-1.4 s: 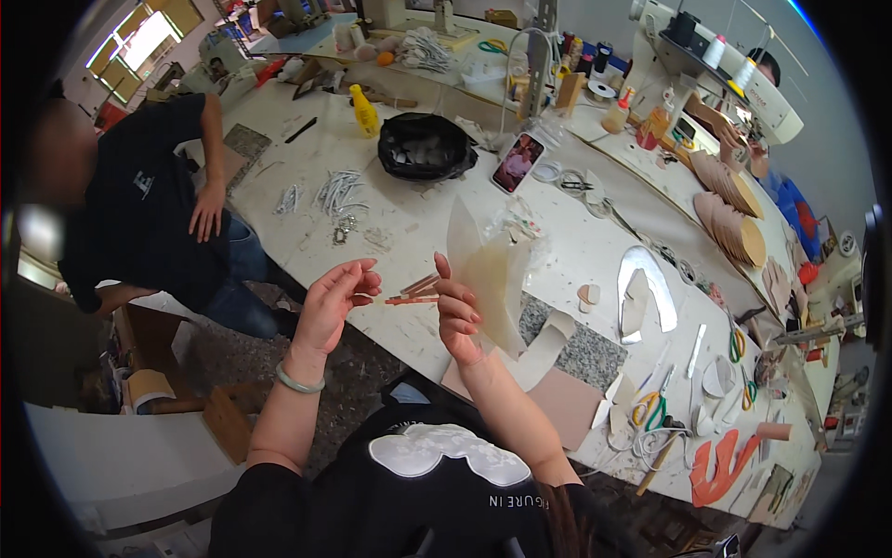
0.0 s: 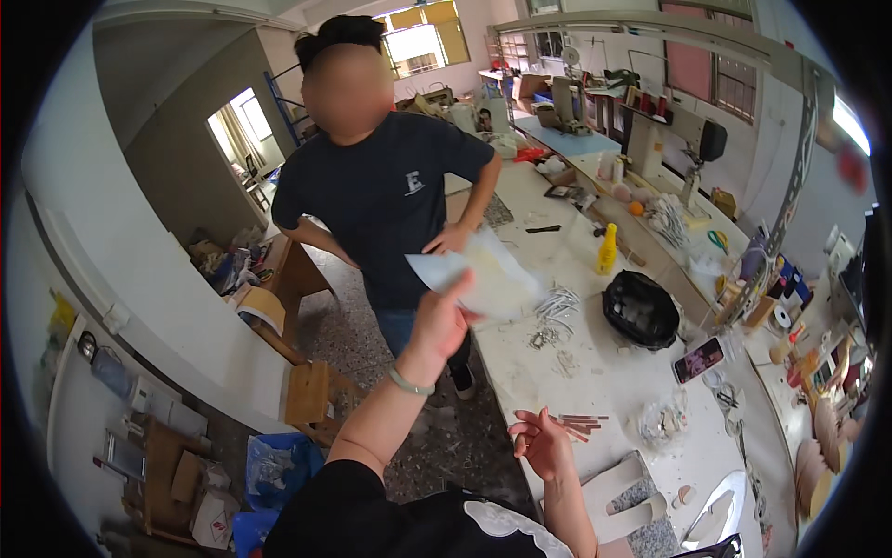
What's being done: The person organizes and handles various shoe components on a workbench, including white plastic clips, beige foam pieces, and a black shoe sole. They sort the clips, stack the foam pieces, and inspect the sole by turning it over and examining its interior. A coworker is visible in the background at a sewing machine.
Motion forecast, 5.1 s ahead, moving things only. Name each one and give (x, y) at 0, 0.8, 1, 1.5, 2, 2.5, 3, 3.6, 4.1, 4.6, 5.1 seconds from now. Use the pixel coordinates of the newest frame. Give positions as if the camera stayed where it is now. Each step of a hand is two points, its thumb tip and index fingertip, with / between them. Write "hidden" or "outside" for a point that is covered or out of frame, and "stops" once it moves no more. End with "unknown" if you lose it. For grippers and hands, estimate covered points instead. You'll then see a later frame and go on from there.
stack of white translucent curved sheets: (484, 276) (402, 390) (379, 392) (368, 389) (452, 417) (573, 455) (584, 421) (563, 414) (562, 427) (549, 424) (503, 358)
single white translucent curved sheet: hidden hidden hidden hidden hidden hidden hidden (611, 443) (552, 442) (536, 441) hidden
left hand: (467, 278)/(478, 274) (376, 360)/(404, 355) (354, 356)/(382, 349) (346, 356)/(367, 348) (435, 382)/(456, 381) (564, 444)/(574, 439) (578, 422)/(585, 416) (552, 405)/(559, 401) (548, 414)/(563, 418) (536, 426)/(555, 417) (487, 357)/(501, 343)
right hand: (553, 409)/(522, 412) (427, 387)/(423, 384) (431, 376)/(405, 380) (412, 382)/(394, 377) (465, 428)/(483, 420) (577, 479)/(608, 470) (571, 450)/(599, 431) (630, 461)/(620, 455) (575, 455)/(569, 457) (552, 456)/(553, 462) (558, 434)/(568, 419)

